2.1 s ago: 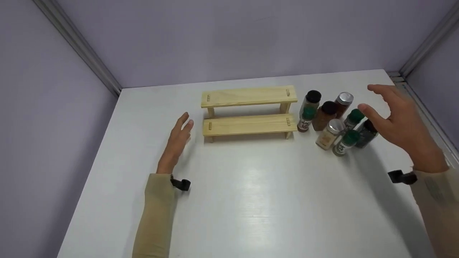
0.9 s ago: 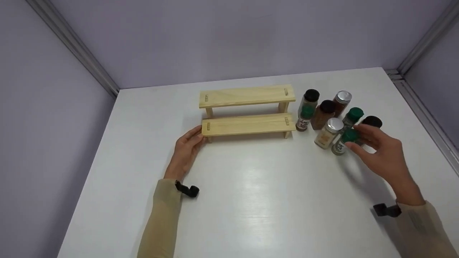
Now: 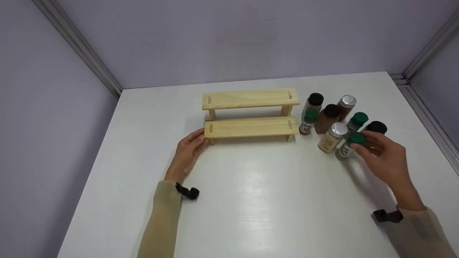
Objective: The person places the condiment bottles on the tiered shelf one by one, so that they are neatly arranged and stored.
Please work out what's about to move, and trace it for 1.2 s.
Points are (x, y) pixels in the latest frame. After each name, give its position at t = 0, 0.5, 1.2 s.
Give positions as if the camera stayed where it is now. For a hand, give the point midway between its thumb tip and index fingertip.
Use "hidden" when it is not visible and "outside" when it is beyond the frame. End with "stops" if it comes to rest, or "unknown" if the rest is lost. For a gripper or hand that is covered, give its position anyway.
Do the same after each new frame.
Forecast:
small green-capped spice bottle: (349, 146) (351, 148) (311, 110)
right hand: (355, 139) (356, 140) (318, 105)

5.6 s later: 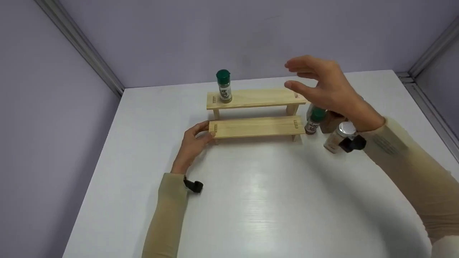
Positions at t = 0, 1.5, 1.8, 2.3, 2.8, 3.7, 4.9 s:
silver-capped jar of beige spice: (339, 138) (339, 138) (339, 138) (338, 137) (339, 137) (344, 117) (296, 85)

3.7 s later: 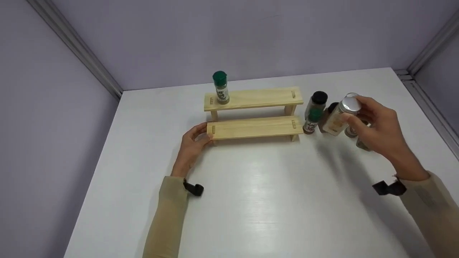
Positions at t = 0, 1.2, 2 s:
silver-capped jar of beige spice: (341, 117) (292, 86) (257, 81)
right hand: (345, 107) (292, 74) (255, 71)

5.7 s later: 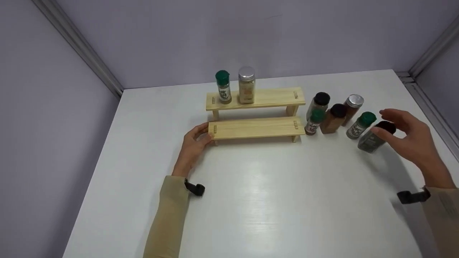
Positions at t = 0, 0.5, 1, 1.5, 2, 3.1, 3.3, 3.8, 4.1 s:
black-capped jar of dark green herbs: (375, 138) (375, 136) (375, 136) (383, 130) (380, 114) (328, 76) (323, 72) (310, 68) (298, 68)
right hand: (375, 120) (381, 128) (382, 128) (388, 122) (386, 105) (332, 64) (327, 60) (311, 55) (299, 56)

